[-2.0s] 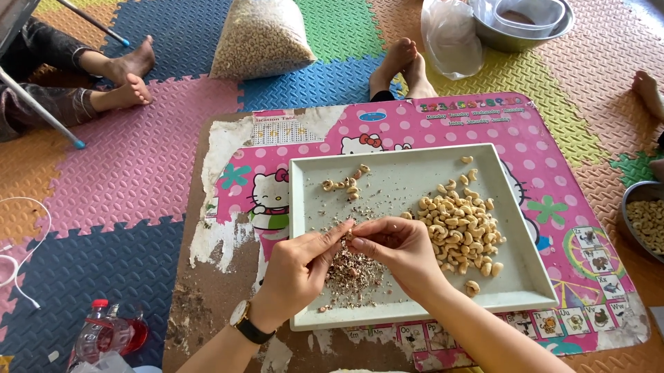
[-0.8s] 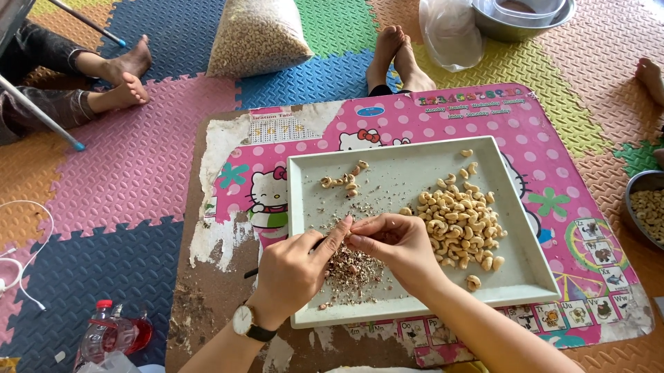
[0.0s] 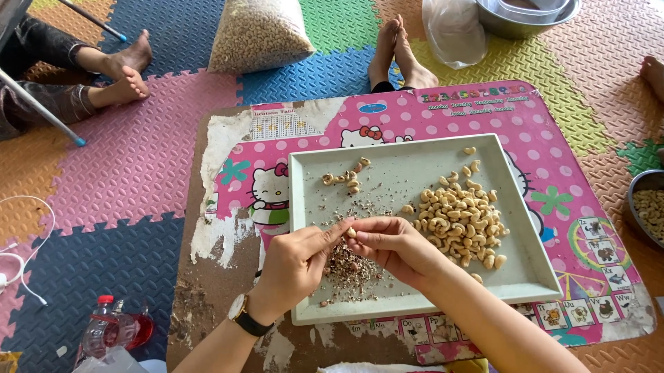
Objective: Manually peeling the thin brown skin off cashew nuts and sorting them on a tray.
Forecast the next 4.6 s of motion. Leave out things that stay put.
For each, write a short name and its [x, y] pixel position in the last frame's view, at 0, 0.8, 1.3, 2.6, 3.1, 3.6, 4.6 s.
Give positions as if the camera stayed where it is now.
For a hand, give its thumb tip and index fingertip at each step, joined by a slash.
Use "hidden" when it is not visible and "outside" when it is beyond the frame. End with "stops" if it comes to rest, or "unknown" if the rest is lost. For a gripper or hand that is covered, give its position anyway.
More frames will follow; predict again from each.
left hand: [328, 246]/[346, 220] [327, 246]/[346, 222] [329, 247]/[351, 222] [341, 247]/[349, 215] [339, 250]/[353, 221] [344, 251]/[356, 223] [333, 252]/[353, 228]

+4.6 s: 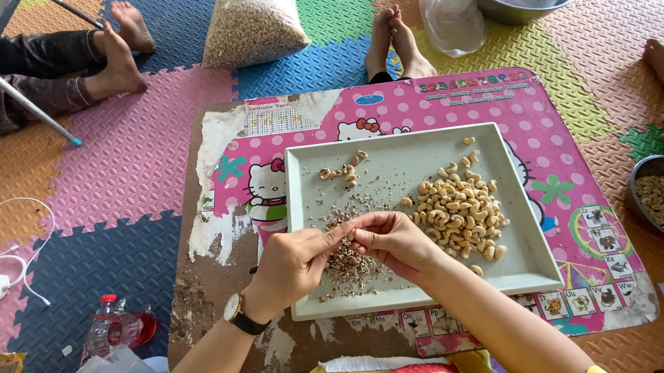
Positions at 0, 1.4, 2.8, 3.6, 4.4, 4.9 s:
small black-handled peeling knife: [290, 256] [314, 240] hidden hidden hidden hidden
cashew nut: [351, 183] [351, 183] [350, 217] stops
left hand: [329, 247]/[349, 223] [331, 242]/[332, 225] [331, 246]/[341, 215] [338, 244]/[347, 213] [330, 245]/[346, 214] [333, 236]/[339, 207]
right hand: [357, 235]/[348, 227] [386, 226]/[375, 210] [359, 223]/[349, 211] [364, 221]/[356, 215] [359, 217]/[355, 212] [358, 218]/[351, 213]

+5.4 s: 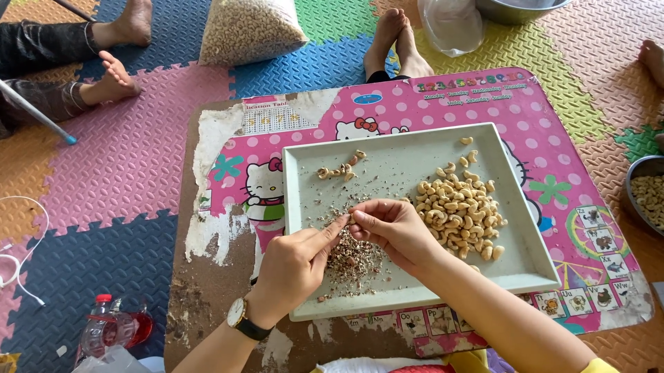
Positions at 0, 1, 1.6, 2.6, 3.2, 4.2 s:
small black-handled peeling knife: hidden [307, 246] [287, 259] [293, 258] [284, 252] [296, 257]
right hand: [359, 217]/[351, 214] [353, 227]/[344, 220] [357, 229]/[344, 223] [357, 233]/[345, 226] [356, 231]/[347, 225] [359, 230]/[350, 222]

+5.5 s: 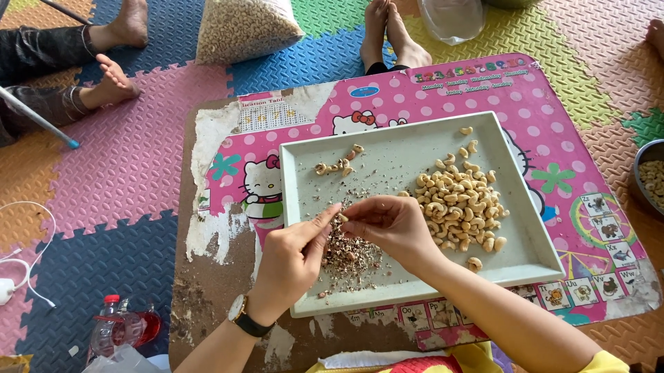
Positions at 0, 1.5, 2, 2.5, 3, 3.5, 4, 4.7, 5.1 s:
small black-handled peeling knife: hidden [291, 221] [289, 235] [287, 253] [286, 251] [288, 251] [308, 238] stops
cashew nut: [348, 170] [338, 169] [348, 211] [346, 219] [347, 220] [349, 223] [348, 222] hidden hidden
left hand: [327, 233]/[337, 203] [346, 237]/[358, 233] [328, 230]/[338, 196] [327, 238]/[344, 203] [329, 235]/[344, 205] [330, 236]/[345, 207] [328, 231]/[327, 228] [328, 230]/[328, 212] [328, 231]/[329, 213]
right hand: [346, 231]/[345, 215] [339, 172]/[336, 172] [362, 215]/[351, 207] [358, 223]/[344, 216] [359, 223]/[350, 217] [358, 225]/[348, 217] [354, 235]/[352, 218] [432, 204]/[438, 201] [358, 175]/[352, 171]

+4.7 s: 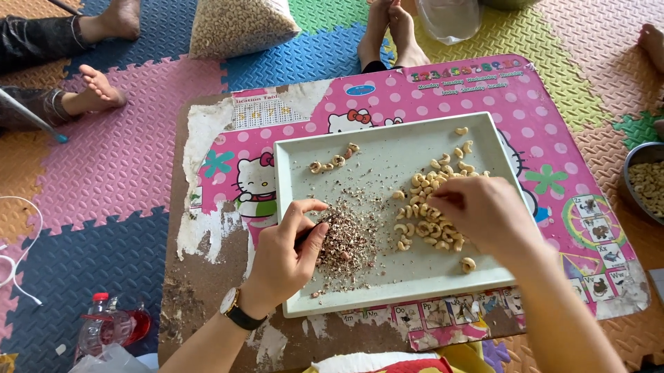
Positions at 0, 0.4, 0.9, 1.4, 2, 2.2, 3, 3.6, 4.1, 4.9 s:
small black-handled peeling knife: [304, 235] [303, 235] [293, 230] [288, 240] [282, 251] [282, 250] [284, 253] [285, 254] [300, 250] [301, 248]
cashew nut: [327, 167] [327, 167] [325, 183] [347, 216] stops
left hand: [324, 229]/[324, 211] [324, 230]/[325, 212] [310, 223]/[319, 202] [328, 240]/[336, 209] [321, 238]/[338, 209] [320, 237]/[338, 209] [327, 240]/[340, 208] [321, 238]/[341, 209] [327, 237]/[339, 205] [327, 234]/[339, 204]
right hand: [429, 203]/[435, 200] [355, 173]/[349, 169] [325, 186]/[319, 181] [355, 217]/[346, 204] [354, 220]/[347, 208] stops

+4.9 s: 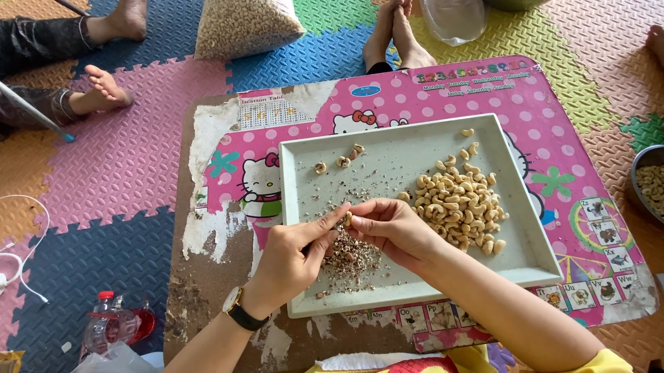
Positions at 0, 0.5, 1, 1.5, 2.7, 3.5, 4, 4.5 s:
small black-handled peeling knife: [307, 249] [287, 252] [306, 251] [314, 245] [290, 253] [302, 253] [295, 232] [296, 234]
cashew nut: [348, 220] [347, 221] [346, 217] [348, 218] [348, 223] [348, 224] [413, 201] hidden
left hand: [332, 236]/[345, 206] [318, 233]/[344, 208] [331, 237]/[339, 202] [339, 242]/[343, 200] [330, 239]/[346, 208] [330, 233]/[348, 212] [314, 224]/[314, 219] [320, 221]/[313, 225]
right hand: [357, 223]/[352, 213] [356, 224]/[355, 217] [355, 223]/[345, 209] [356, 221]/[346, 209] [355, 224]/[345, 216] [356, 227]/[344, 218] [417, 209]/[410, 205] [338, 165]/[334, 162]

